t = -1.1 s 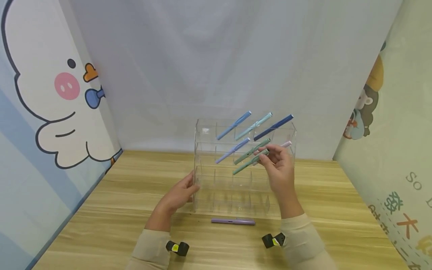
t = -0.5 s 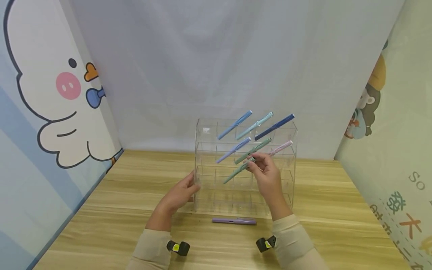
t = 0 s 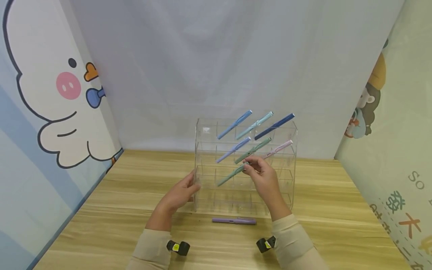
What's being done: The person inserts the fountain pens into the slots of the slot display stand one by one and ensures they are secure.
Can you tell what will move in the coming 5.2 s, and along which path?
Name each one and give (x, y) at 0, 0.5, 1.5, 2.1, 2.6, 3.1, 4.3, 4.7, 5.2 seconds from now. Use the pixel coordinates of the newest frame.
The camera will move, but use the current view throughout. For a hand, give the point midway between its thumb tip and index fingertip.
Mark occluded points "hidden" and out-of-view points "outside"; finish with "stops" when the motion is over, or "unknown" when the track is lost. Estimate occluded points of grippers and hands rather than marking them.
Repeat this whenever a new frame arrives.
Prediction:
purple fountain pen: (234, 221) (234, 221) (234, 221) (234, 221) (233, 222) (234, 221) (235, 218) (250, 204) (273, 176)
right hand: (241, 161) (240, 162) (261, 169) (242, 205) (239, 217) (244, 224) (237, 208) (249, 186) (278, 161)

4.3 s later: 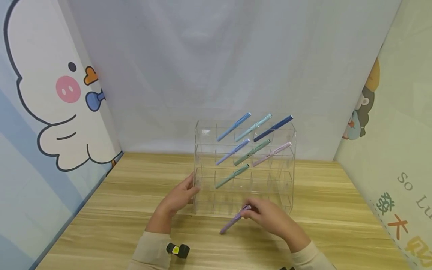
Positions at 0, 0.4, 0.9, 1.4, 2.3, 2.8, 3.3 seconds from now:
purple fountain pen: (236, 219) (250, 205) (272, 177) (271, 162) (258, 172) (253, 176) (251, 176)
right hand: (237, 209) (249, 188) (277, 162) (276, 150) (261, 158) (258, 162) (257, 164)

